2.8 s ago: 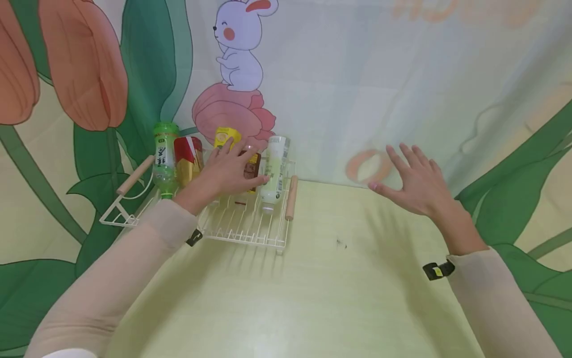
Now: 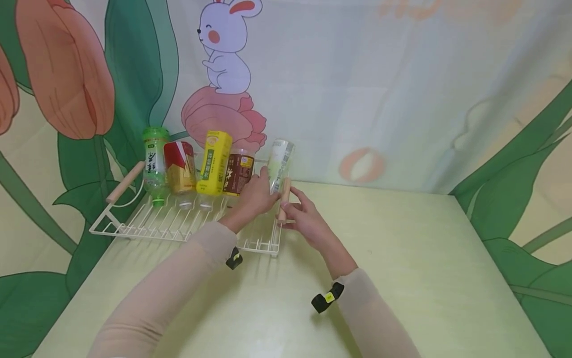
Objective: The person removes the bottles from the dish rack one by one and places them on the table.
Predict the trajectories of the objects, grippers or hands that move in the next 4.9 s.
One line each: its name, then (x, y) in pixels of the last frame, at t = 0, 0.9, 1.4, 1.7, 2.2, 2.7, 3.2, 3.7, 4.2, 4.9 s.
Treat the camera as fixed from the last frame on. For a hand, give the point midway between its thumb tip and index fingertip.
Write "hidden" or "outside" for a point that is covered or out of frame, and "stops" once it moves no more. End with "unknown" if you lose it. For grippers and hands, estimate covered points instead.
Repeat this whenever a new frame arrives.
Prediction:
white and pale green bottle: (277, 169) (291, 169) (314, 186) (319, 188) (326, 195) (367, 176) (423, 164) (449, 177) (457, 200) (455, 206)
left hand: (275, 181) (279, 180) (303, 186) (307, 189) (315, 194) (286, 158) (250, 155) (241, 170) (241, 175) (243, 177)
right hand: (285, 193) (318, 173) (319, 183) (323, 188) (329, 191) (365, 179) (409, 170) (429, 180) (436, 201) (436, 207)

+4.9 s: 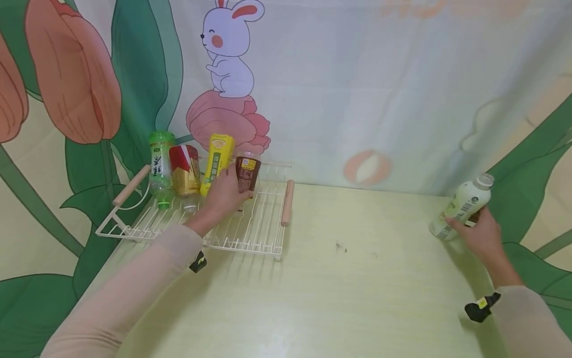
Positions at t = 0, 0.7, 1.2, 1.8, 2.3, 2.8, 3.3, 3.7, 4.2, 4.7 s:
brown-label bottle: (246, 177) (245, 178) (246, 177) (268, 172) (307, 186) (319, 197) (314, 200) (317, 201) (339, 186) (386, 176)
left hand: (247, 179) (247, 182) (248, 183) (267, 181) (298, 189) (315, 196) (311, 197) (314, 198) (296, 183) (260, 169)
right hand: (443, 209) (442, 219) (431, 231) (372, 205) (334, 190) (323, 196) (319, 196) (321, 198) (342, 186) (376, 180)

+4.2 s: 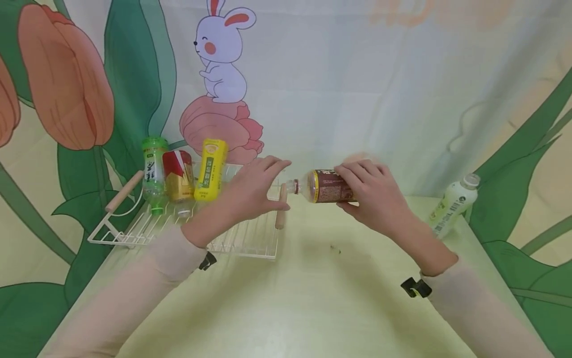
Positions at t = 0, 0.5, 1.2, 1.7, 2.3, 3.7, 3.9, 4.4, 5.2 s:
brown-label bottle: (331, 186) (376, 175) (407, 187) (403, 199) (408, 206) (413, 203) stops
yellow bottle: (210, 173) (210, 173) (212, 172) (213, 172) (216, 171) (218, 175) (224, 171) (261, 175) (304, 195)
left hand: (290, 185) (254, 173) (215, 169) (217, 174) (216, 182) (219, 187) (222, 185) (252, 186) (295, 197)
right hand: (334, 188) (367, 181) (397, 192) (397, 205) (401, 212) (399, 229) (388, 224) (354, 194) (311, 193)

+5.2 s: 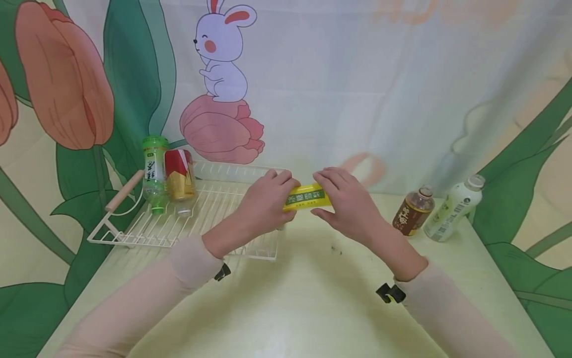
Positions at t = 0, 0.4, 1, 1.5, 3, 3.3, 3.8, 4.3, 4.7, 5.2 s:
yellow bottle: (305, 197) (304, 200) (304, 201) (306, 204) (364, 181) (375, 184) (380, 195) (377, 201) stops
left hand: (296, 198) (300, 200) (302, 201) (304, 205) (215, 158) (195, 162) (190, 172) (189, 177) (194, 180) (195, 183)
right hand: (312, 194) (309, 200) (309, 201) (310, 204) (359, 184) (368, 184) (373, 196) (372, 202) stops

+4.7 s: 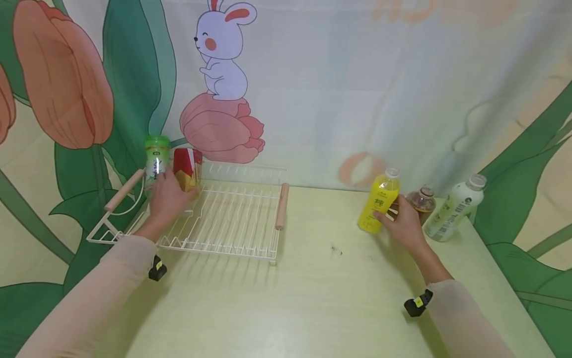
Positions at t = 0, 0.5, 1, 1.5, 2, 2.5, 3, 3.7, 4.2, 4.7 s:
red and gold label bottle: (187, 174) (186, 174) (189, 174) (197, 171) (230, 173) (275, 188) (302, 203) (303, 208) stops
left hand: (194, 179) (195, 183) (198, 183) (204, 178) (232, 180) (270, 190) (295, 200) (300, 204) stops
right hand: (373, 203) (373, 204) (371, 209) (371, 226) (360, 232) (332, 202) (312, 198) (308, 204) stops

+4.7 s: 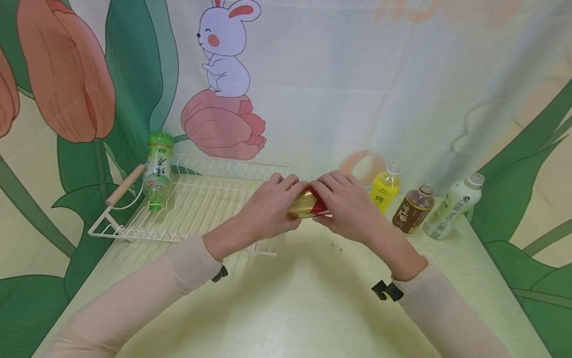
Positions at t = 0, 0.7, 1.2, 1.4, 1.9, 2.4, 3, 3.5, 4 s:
red and gold label bottle: (305, 203) (325, 179) (347, 167) (347, 170) (347, 180) (347, 192) (346, 207) (346, 208) (349, 202)
green tea bottle: (158, 171) (158, 171) (158, 171) (158, 171) (160, 161) (162, 162) (164, 165) (165, 165) (179, 164)
left hand: (303, 201) (278, 174) (205, 154) (189, 156) (177, 166) (171, 172) (167, 177) (167, 178) (183, 177)
right hand: (310, 202) (323, 182) (337, 174) (339, 176) (341, 186) (341, 195) (341, 207) (341, 213) (344, 230)

